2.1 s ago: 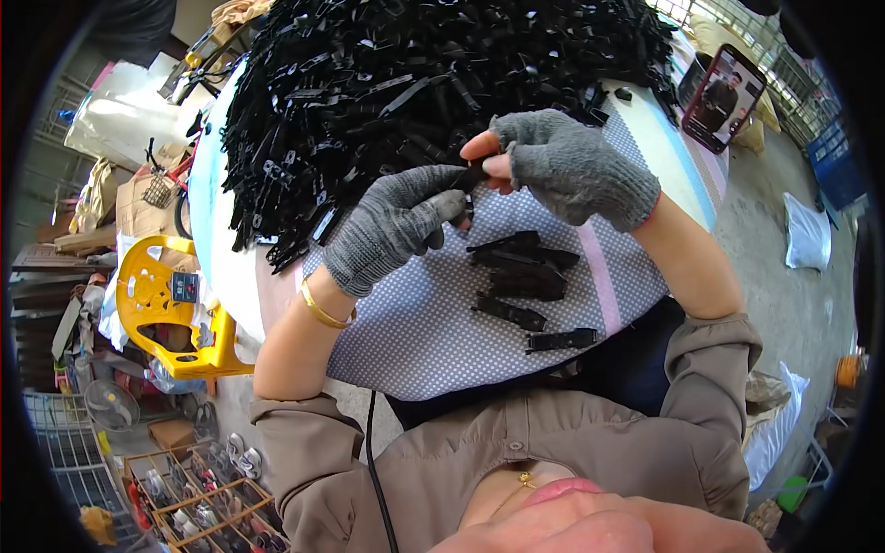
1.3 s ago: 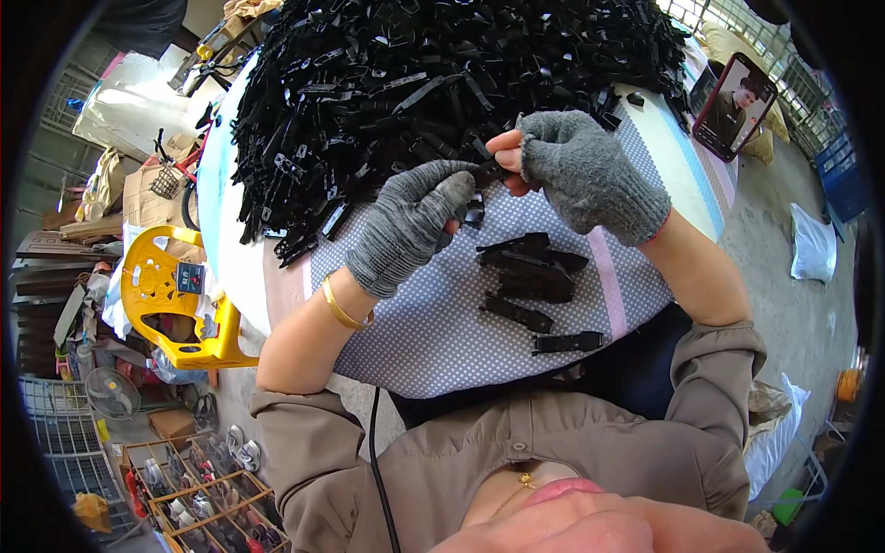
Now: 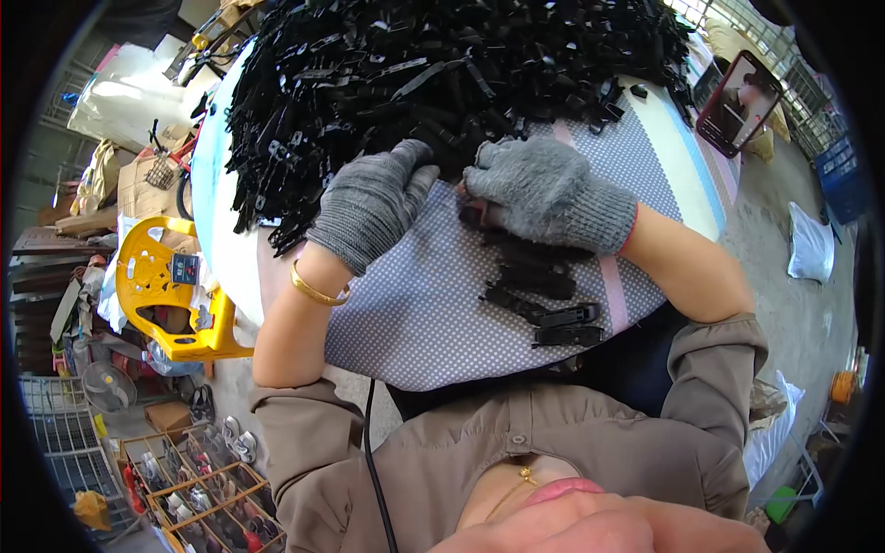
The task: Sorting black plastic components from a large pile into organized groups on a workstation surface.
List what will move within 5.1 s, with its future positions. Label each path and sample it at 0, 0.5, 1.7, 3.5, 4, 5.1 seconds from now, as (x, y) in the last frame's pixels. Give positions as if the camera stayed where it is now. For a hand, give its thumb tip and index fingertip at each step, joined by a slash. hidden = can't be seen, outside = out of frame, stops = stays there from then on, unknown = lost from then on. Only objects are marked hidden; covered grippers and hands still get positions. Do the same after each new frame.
black plastic strip: hidden (441, 148) (501, 189) hidden hidden hidden
black plastic strip: hidden hidden hidden (446, 173) (481, 157) (506, 190)
left hand: (430, 172)/(415, 157) (433, 168)/(428, 115) (501, 209)/(502, 196) (434, 152)/(441, 128) (466, 183)/(471, 163) (520, 217)/(525, 188)
right hand: (481, 209)/(482, 185) (506, 201)/(500, 177) (476, 146)/(453, 169) (511, 143)/(497, 145) (504, 127)/(489, 124) (481, 153)/(449, 162)

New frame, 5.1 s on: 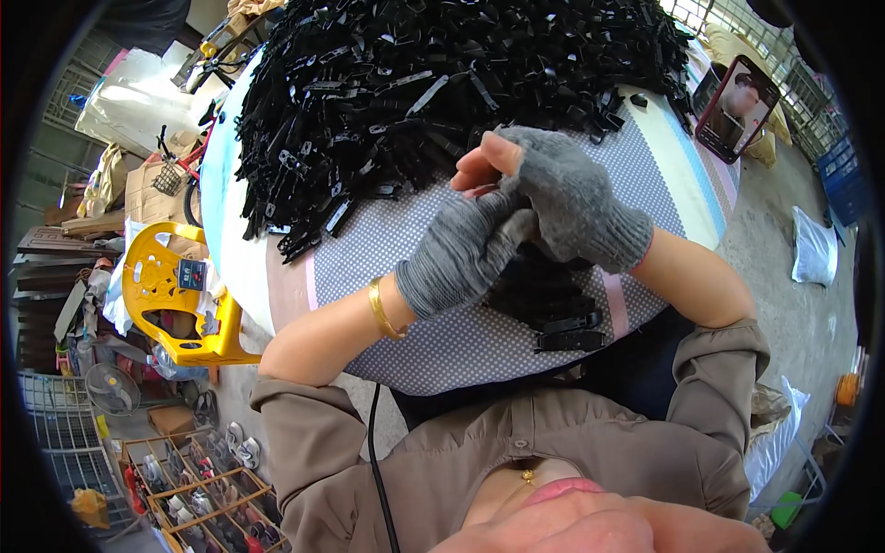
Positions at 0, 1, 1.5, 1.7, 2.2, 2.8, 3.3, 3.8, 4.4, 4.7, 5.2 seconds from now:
black plastic strip: hidden (479, 189) (488, 207) (484, 185) (492, 168) (491, 176) (494, 209) (540, 291) stops
black plastic strip: hidden hidden hidden hidden hidden hidden hidden hidden (473, 187) (487, 183) (494, 186)
left hand: (524, 227)/(530, 199) (468, 228)/(481, 193) (479, 228)/(482, 198) (476, 201)/(478, 188) (474, 183)/(479, 172) (475, 186)/(483, 186) (517, 228)/(521, 215) (491, 220)/(478, 193) (487, 214)/(471, 171) (491, 203)/(490, 188) (489, 195)/(492, 186)
right hand: (487, 165)/(457, 173) (500, 169)/(513, 157) (510, 193)/(506, 179) (508, 170)/(499, 161) (509, 144)/(514, 152) (506, 172)/(516, 171) (488, 149)/(454, 178) (566, 112)/(587, 103) (523, 141)/(513, 134) (512, 160)/(502, 154) (512, 168)/(505, 164)

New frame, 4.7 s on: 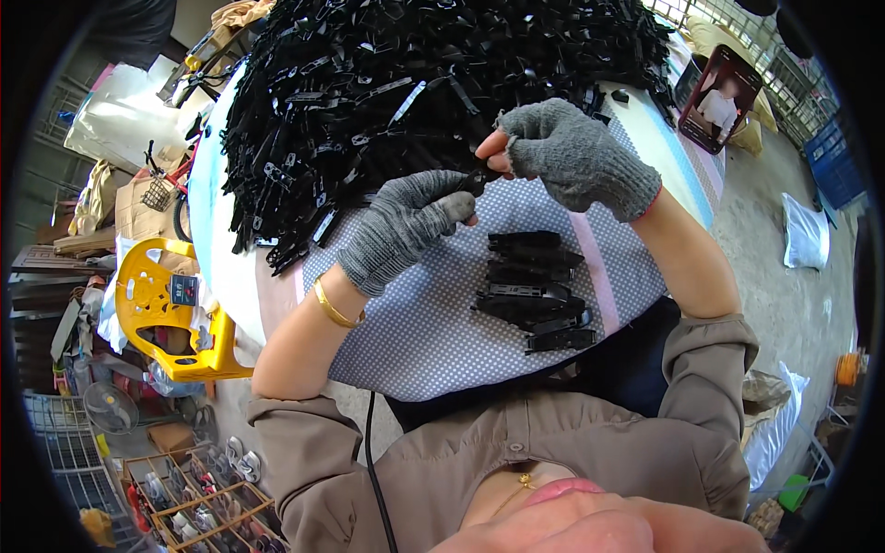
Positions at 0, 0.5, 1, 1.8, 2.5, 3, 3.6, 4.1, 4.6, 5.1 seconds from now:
black plastic strip: (470, 184) (477, 187) (499, 194) (530, 266) (530, 266) (530, 266) (530, 266) (530, 266) hidden hidden
black plastic strip: hidden hidden hidden (466, 158) (483, 224) (478, 201) (474, 170) (484, 177) (533, 222) (600, 270)
left hand: (474, 204)/(474, 189) (473, 196)/(476, 188) (504, 208)/(507, 203) (471, 185)/(469, 159) (450, 236)/(457, 210) (470, 217)/(475, 197) (462, 189)/(464, 178) (464, 195)/(469, 191) (522, 245)/(516, 219) (409, 177)/(417, 153)
right hand: (494, 160)/(484, 155) (495, 169)/(488, 165) (461, 136)/(449, 184) (503, 170)/(521, 153) (490, 203)/(483, 193) (494, 180)/(485, 174) (492, 146)/(490, 148) (488, 155)/(481, 156) (490, 103)/(452, 161) (477, 198)/(465, 177)

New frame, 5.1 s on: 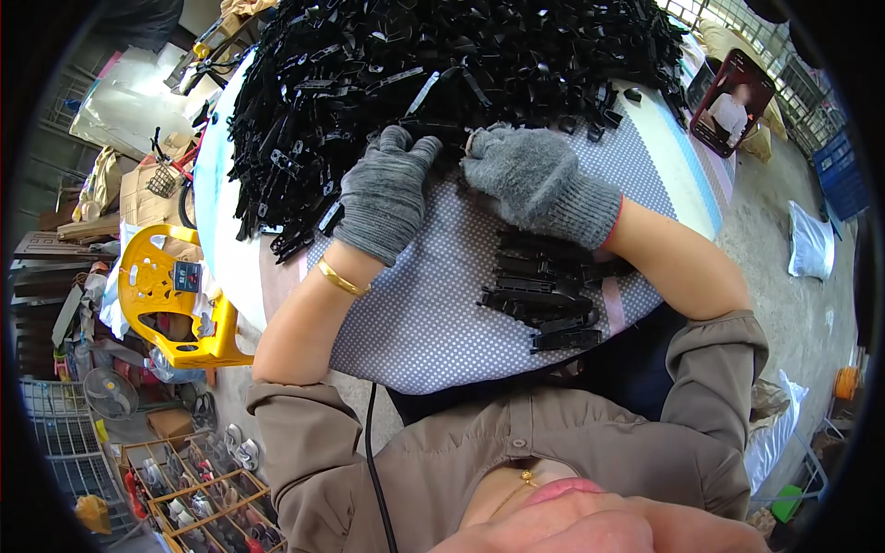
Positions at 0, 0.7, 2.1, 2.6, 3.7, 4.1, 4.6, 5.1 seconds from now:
black plastic strip: hidden (418, 162) (484, 167) (496, 180) (524, 245) stops
black plastic strip: hidden hidden hidden hidden hidden (479, 172) (472, 178) (488, 154)
left hand: (419, 168)/(428, 144) (419, 180)/(394, 150) (471, 182)/(480, 184) (479, 191)/(483, 184) (436, 150)/(430, 122) (488, 178)/(487, 141) (475, 196)/(476, 184) (474, 168)/(484, 150)
right hand: (487, 192)/(475, 170) (513, 188)/(515, 172) (502, 143)/(495, 147) (495, 157)/(497, 163) (531, 139)/(522, 116) (535, 122)/(531, 107) (512, 169)/(517, 153) (501, 129)/(497, 128)

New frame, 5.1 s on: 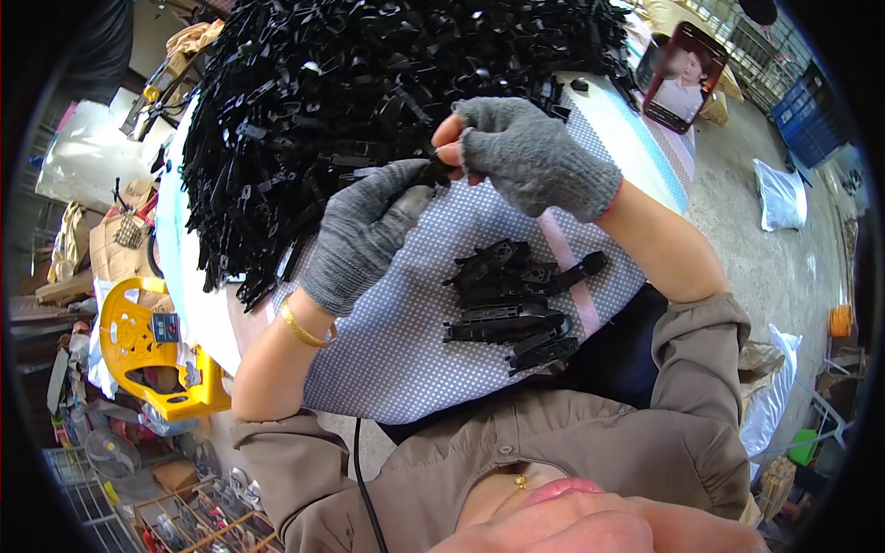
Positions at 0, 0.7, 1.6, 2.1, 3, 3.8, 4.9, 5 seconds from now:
black plastic strip: (434, 173) (466, 183) (518, 265) (518, 265) hidden hidden hidden hidden
black plastic strip: hidden hidden (395, 217) (448, 244) (441, 177) (470, 197) (509, 269) (509, 269)
left hand: (420, 191)/(429, 169) (445, 201)/(449, 193) (382, 223)/(388, 200) (437, 263)/(451, 242) (423, 200)/(433, 183) (482, 226)/(486, 211) (400, 230)/(400, 195) (373, 235)/(378, 201)
right hand: (443, 147)/(439, 145) (445, 132)/(439, 164) (525, 138)/(530, 127) (501, 172)/(493, 159) (460, 163)/(452, 159) (422, 166)/(419, 186) (495, 141)/(496, 122) (489, 127)/(495, 110)

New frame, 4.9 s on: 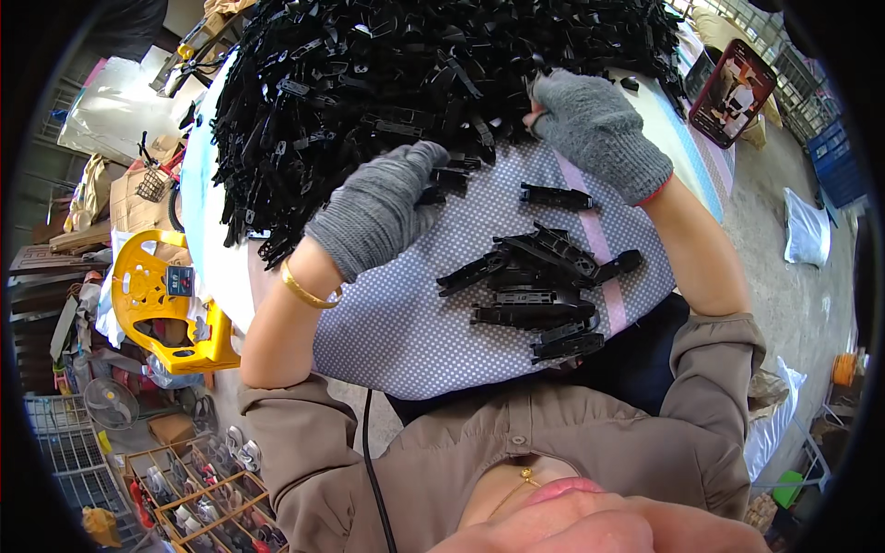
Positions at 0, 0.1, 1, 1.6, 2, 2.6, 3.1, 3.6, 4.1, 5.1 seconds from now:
black plastic strip: (442, 185) (433, 187) (458, 184) (479, 181) (482, 168) (484, 149) (508, 178) (549, 246) hidden hidden
black plastic strip: hidden hidden (444, 169) (444, 169) (444, 169) (444, 169) (444, 169) (444, 169) (457, 174) (499, 211)
left hand: (435, 202)/(438, 167) (406, 205)/(414, 171) (431, 238)/(465, 209) (472, 196)/(482, 175) (473, 179)/(476, 164) (461, 163)/(475, 152) (508, 196)/(513, 184) (527, 269)/(525, 225) (436, 190)/(443, 156) (466, 207)/(470, 187)
right hand: (539, 125)/(541, 107) (535, 110)/(542, 94) (500, 163)/(502, 141) (532, 149)/(531, 133) (505, 149)/(496, 151) (498, 127)/(488, 131) (471, 108)/(455, 172) (499, 103)/(506, 120) (488, 180)/(485, 157) (491, 132)/(486, 121)

